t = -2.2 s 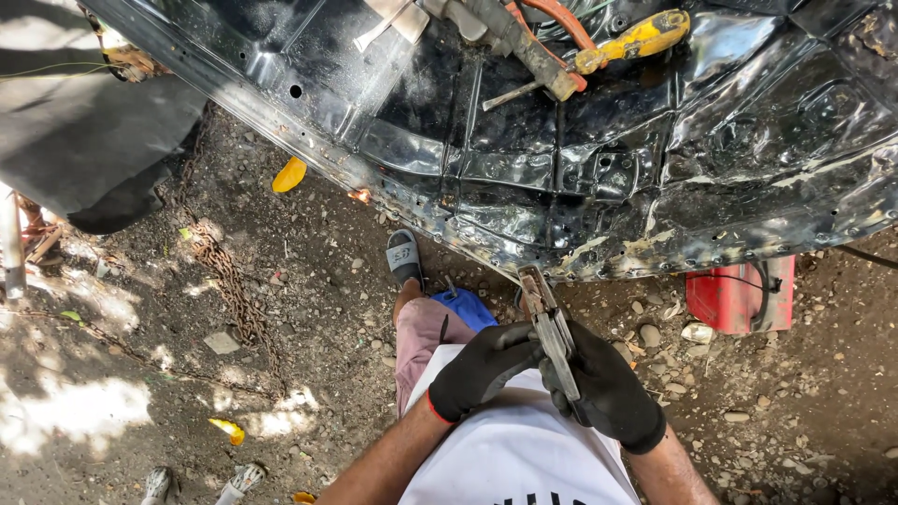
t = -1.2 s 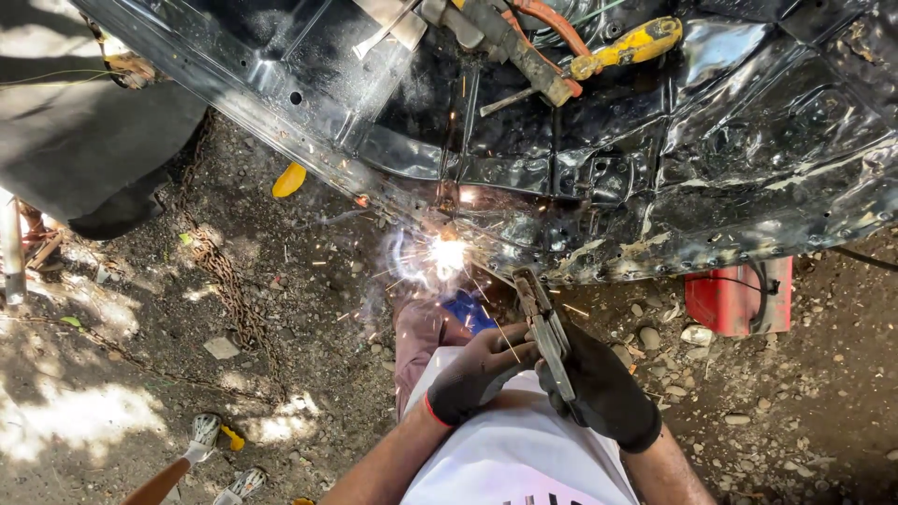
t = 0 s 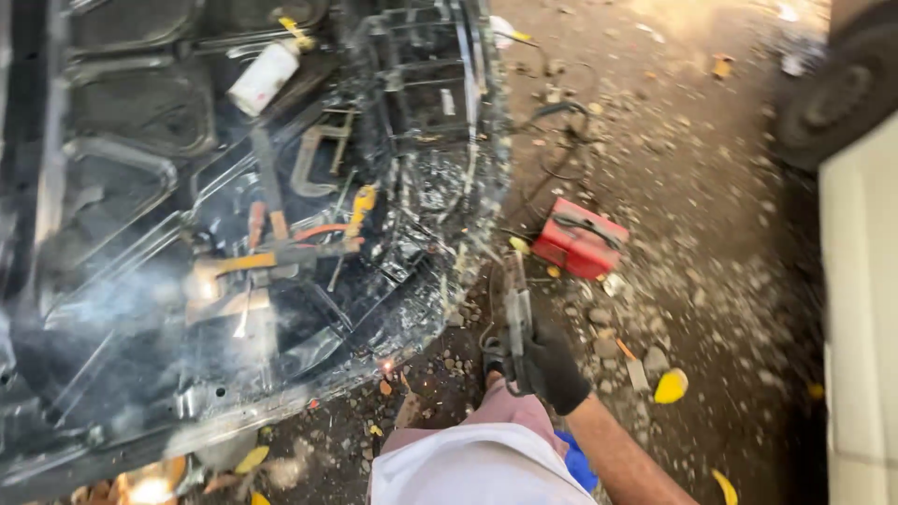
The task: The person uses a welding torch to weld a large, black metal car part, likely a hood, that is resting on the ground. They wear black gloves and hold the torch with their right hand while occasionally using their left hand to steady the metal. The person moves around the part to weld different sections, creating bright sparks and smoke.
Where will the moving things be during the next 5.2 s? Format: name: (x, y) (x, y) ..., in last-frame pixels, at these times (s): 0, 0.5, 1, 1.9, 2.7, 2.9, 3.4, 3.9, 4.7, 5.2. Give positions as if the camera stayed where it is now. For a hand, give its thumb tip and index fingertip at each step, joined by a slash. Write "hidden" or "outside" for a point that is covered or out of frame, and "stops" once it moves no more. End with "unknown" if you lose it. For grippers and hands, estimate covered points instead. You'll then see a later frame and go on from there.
welding electrode holder with rod: (516, 311) (519, 343) (524, 358) (521, 370) (534, 383) (519, 411) stops
right hand: (515, 330)/(507, 328) (509, 363)/(504, 354) (516, 377)/(511, 365) (512, 394)/(509, 379) (521, 390)/(512, 385) (510, 416)/(498, 411) stops

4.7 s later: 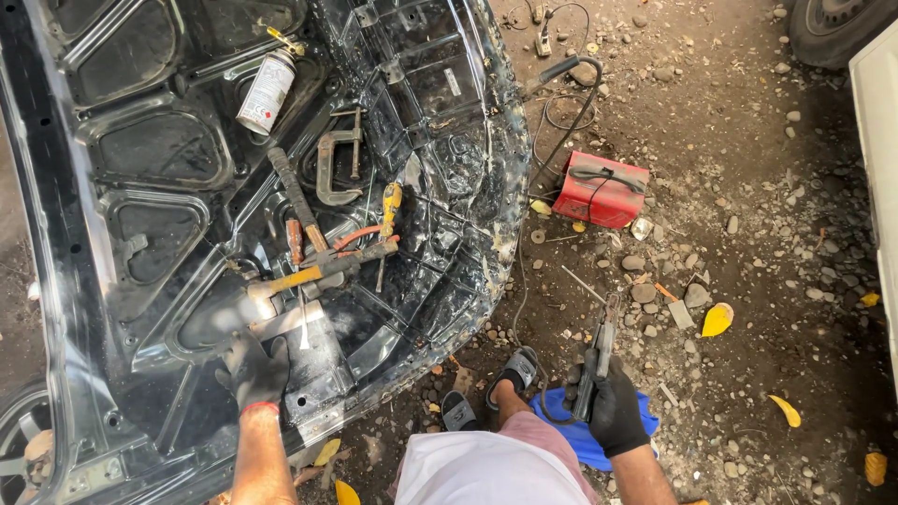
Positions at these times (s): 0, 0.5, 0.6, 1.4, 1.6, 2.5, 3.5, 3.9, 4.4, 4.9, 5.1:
welding electrode holder with rod: (600, 351) (597, 349) (597, 347) (587, 341) (582, 338) (588, 337) (679, 164) (721, 137) (691, 50) (701, 33) (705, 43)
left hand: (284, 342)/(249, 335) (284, 344)/(241, 334) (284, 344)/(237, 334) (285, 330)/(242, 317) (287, 333)/(244, 323) (291, 325)/(245, 310) (290, 367)/(263, 372) (274, 380)/(233, 378) (256, 278)/(243, 303) (373, 88)/(349, 98) (375, 110)/(348, 119)
right hand: (596, 354)/(578, 351) (592, 354)/(576, 351) (591, 353)/(576, 350) (579, 347)/(566, 348) (576, 347)/(562, 342) (580, 343)/(569, 349) (692, 184)/(680, 172) (728, 158)/(718, 151) (711, 73)/(700, 54) (722, 47)/(710, 28) (719, 63)/(706, 55)

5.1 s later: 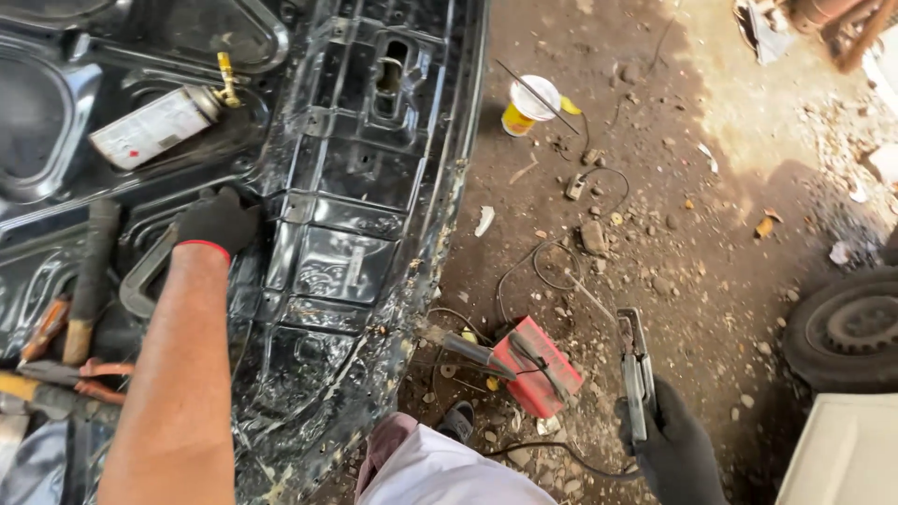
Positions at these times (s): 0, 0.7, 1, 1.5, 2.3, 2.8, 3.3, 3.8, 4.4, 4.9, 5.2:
welding electrode holder with rod: (636, 372) (606, 370) (611, 362) (543, 338) (534, 305) (531, 278) (527, 268) (519, 260) stops
left hand: (260, 207)/(231, 198) (275, 214)/(246, 205) (278, 218)/(249, 211) (275, 223)/(261, 219) (270, 249)/(246, 223) (271, 252)/(247, 223) (271, 255)/(246, 225) (275, 260)/(252, 233) stops
right hand: (631, 411)/(631, 382) (602, 401)/(602, 377) (601, 395)/(604, 372) (556, 370)/(560, 327) (551, 328)/(548, 284) (549, 300)/(543, 258) (544, 291)/(541, 249) (539, 283)/(535, 241) (534, 277)/(529, 236) stops

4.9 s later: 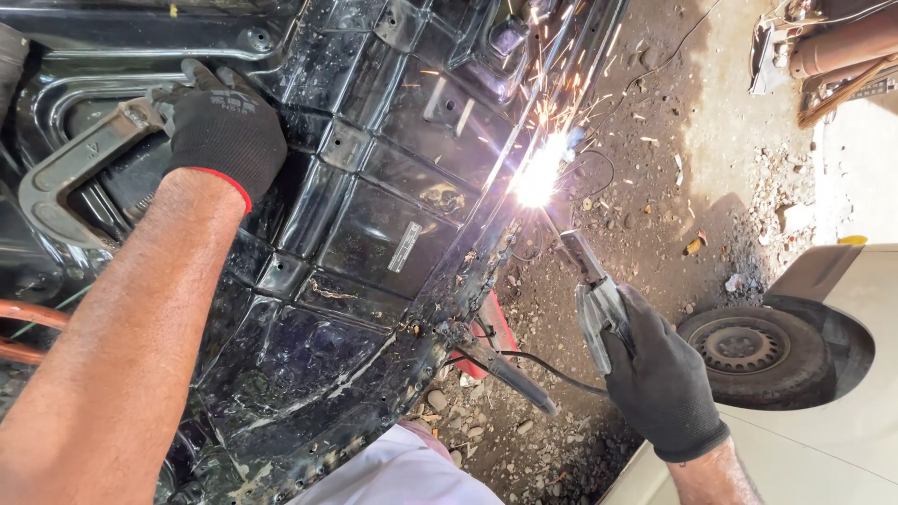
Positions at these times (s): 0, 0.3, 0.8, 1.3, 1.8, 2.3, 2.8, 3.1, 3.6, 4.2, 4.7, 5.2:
welding electrode holder with rod: (595, 297) (597, 300) (599, 297) (602, 299) (601, 306) (601, 302) (596, 300) (596, 304) (597, 306) (597, 300) (596, 299) (630, 304)
left hand: (252, 119)/(219, 61) (251, 124)/(221, 62) (255, 124)/(227, 64) (256, 120)/(227, 60) (255, 123)/(229, 62) stops
right hand: (610, 334)/(625, 286) (611, 338)/(624, 287) (614, 335)/(627, 285) (616, 338)/(628, 288) (613, 343)/(626, 293) (613, 338)/(627, 289) (609, 337)/(623, 290) (608, 341)/(622, 296) (608, 343)/(625, 295) (607, 336)/(621, 290) (609, 332)/(621, 285) (636, 319)/(617, 306)

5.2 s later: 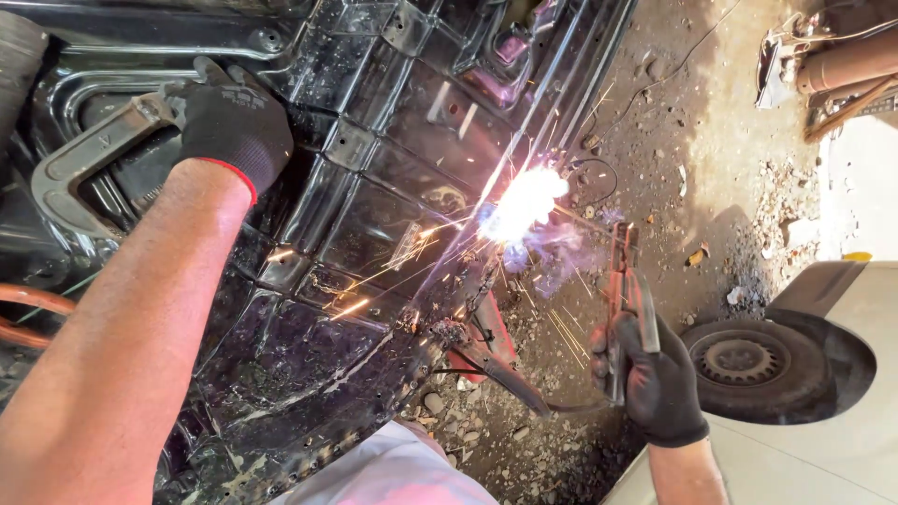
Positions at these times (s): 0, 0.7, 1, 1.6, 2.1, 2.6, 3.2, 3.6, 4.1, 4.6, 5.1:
welding electrode holder with rod: (622, 306) (610, 283) (610, 280) (609, 274) (612, 273) (608, 282) (606, 282) (602, 277) (601, 284) stops
left hand: (260, 116)/(232, 61) (256, 124)/(228, 71) (263, 132)/(238, 80) (267, 135)/(238, 81) (268, 136)/(234, 78) (265, 133)/(242, 102) (264, 135)/(234, 83) (270, 140)/(246, 101) (271, 133)/(246, 87) (261, 125)/(229, 68) (267, 122)/(235, 68)
right hand: (627, 321)/(609, 308) (605, 320)/(626, 278) (612, 315)/(627, 273) (615, 307)/(625, 265) (619, 305)/(624, 268) (608, 300)/(608, 269) (618, 313)/(625, 270) (613, 313)/(624, 269) (610, 317)/(622, 274) (606, 320)/(617, 285) (608, 322)/(617, 277)

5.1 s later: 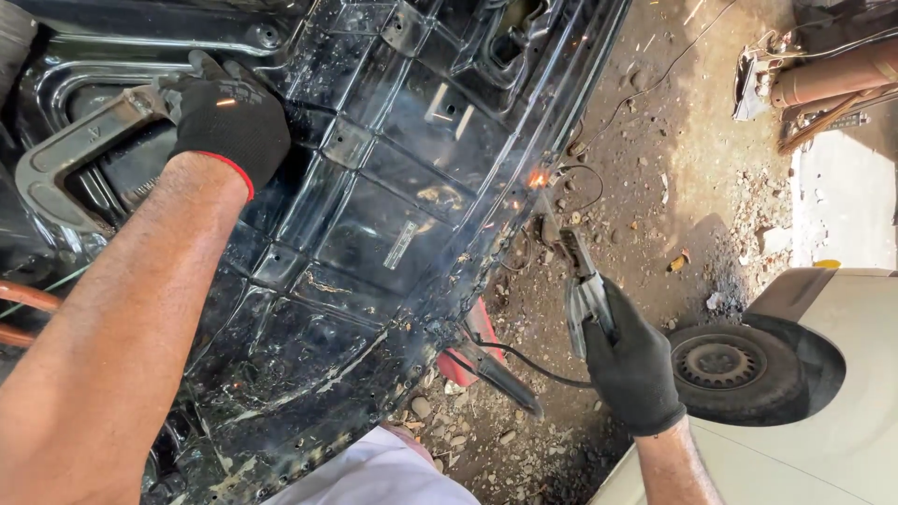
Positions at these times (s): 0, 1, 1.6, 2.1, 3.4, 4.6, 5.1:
welding electrode holder with rod: (585, 292) (571, 287) (561, 292) (561, 302) (561, 290) (570, 294) (564, 290)
left hand: (261, 115)/(231, 60) (239, 99)/(210, 43) (238, 91)/(214, 35) (239, 89)/(215, 32) (244, 84)/(221, 28) (231, 94)/(209, 37) (230, 93)/(211, 38)
right hand: (595, 323)/(604, 279) (579, 324)/(595, 281) (568, 327)/(582, 284) (567, 335)/(582, 298) (564, 324)/(578, 284) (568, 323)/(564, 297) (562, 318)/(560, 289)

